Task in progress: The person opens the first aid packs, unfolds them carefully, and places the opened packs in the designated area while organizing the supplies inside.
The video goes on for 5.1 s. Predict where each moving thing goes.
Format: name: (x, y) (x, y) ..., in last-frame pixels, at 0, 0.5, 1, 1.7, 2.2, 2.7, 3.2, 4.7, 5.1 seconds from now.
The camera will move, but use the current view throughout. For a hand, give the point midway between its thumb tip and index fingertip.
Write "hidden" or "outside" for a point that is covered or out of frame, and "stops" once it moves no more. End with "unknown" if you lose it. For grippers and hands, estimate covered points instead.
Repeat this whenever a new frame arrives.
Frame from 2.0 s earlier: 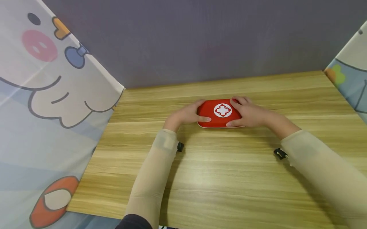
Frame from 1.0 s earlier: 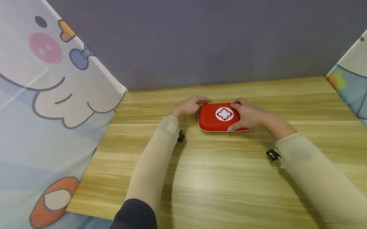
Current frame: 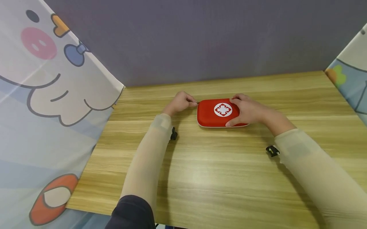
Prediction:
red zippered first aid case: (223, 113) (223, 112) (223, 112) (223, 112) (223, 112) (223, 112) (223, 112) (222, 121) (222, 122)
left hand: (197, 104) (195, 106) (190, 117) (191, 128) (193, 132) (195, 133) (198, 134) (196, 129) (196, 124)
right hand: (229, 112) (229, 112) (229, 111) (229, 111) (229, 111) (229, 111) (228, 111) (228, 119) (225, 118)

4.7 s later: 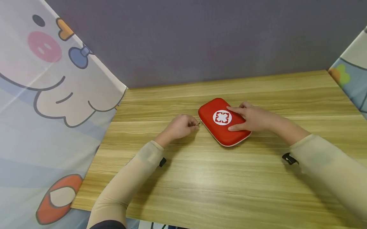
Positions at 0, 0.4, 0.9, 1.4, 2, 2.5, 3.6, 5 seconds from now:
left hand: (198, 129) (198, 124) (201, 117) (201, 118) (202, 121) (202, 123) (202, 130) (204, 141)

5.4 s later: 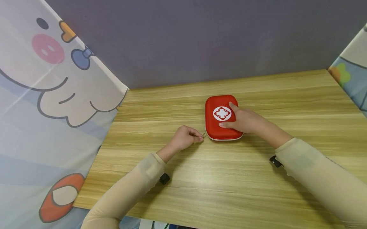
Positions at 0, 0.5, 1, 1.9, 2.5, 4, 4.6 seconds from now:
left hand: (203, 141) (204, 143) (205, 145) (207, 150) (208, 150) (205, 146) (208, 151)

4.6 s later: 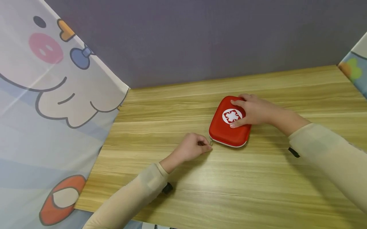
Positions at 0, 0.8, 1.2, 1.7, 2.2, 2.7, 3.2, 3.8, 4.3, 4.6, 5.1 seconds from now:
left hand: (212, 152) (222, 159) (210, 152) (207, 146) (205, 144) (204, 144) (205, 146) (207, 149) (211, 152) stops
right hand: (233, 114) (236, 113) (239, 112) (237, 120) (236, 121) stops

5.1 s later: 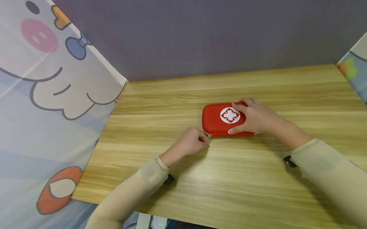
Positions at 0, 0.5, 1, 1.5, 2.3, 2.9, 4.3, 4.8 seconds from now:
red zippered first aid case: (230, 119) (230, 119) (228, 122) (221, 116) (222, 117) (220, 119) (223, 117) (225, 118)
left hand: (208, 147) (202, 122) (214, 114) (210, 116) (211, 122) (208, 122) (215, 105) (223, 105)
right hand: (232, 118) (232, 119) (232, 121) (237, 113) (235, 116) (233, 117) (224, 114) (224, 107)

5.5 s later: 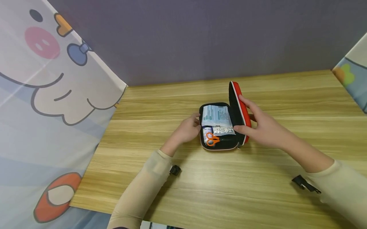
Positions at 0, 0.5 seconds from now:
right hand: (239, 110) (256, 112)

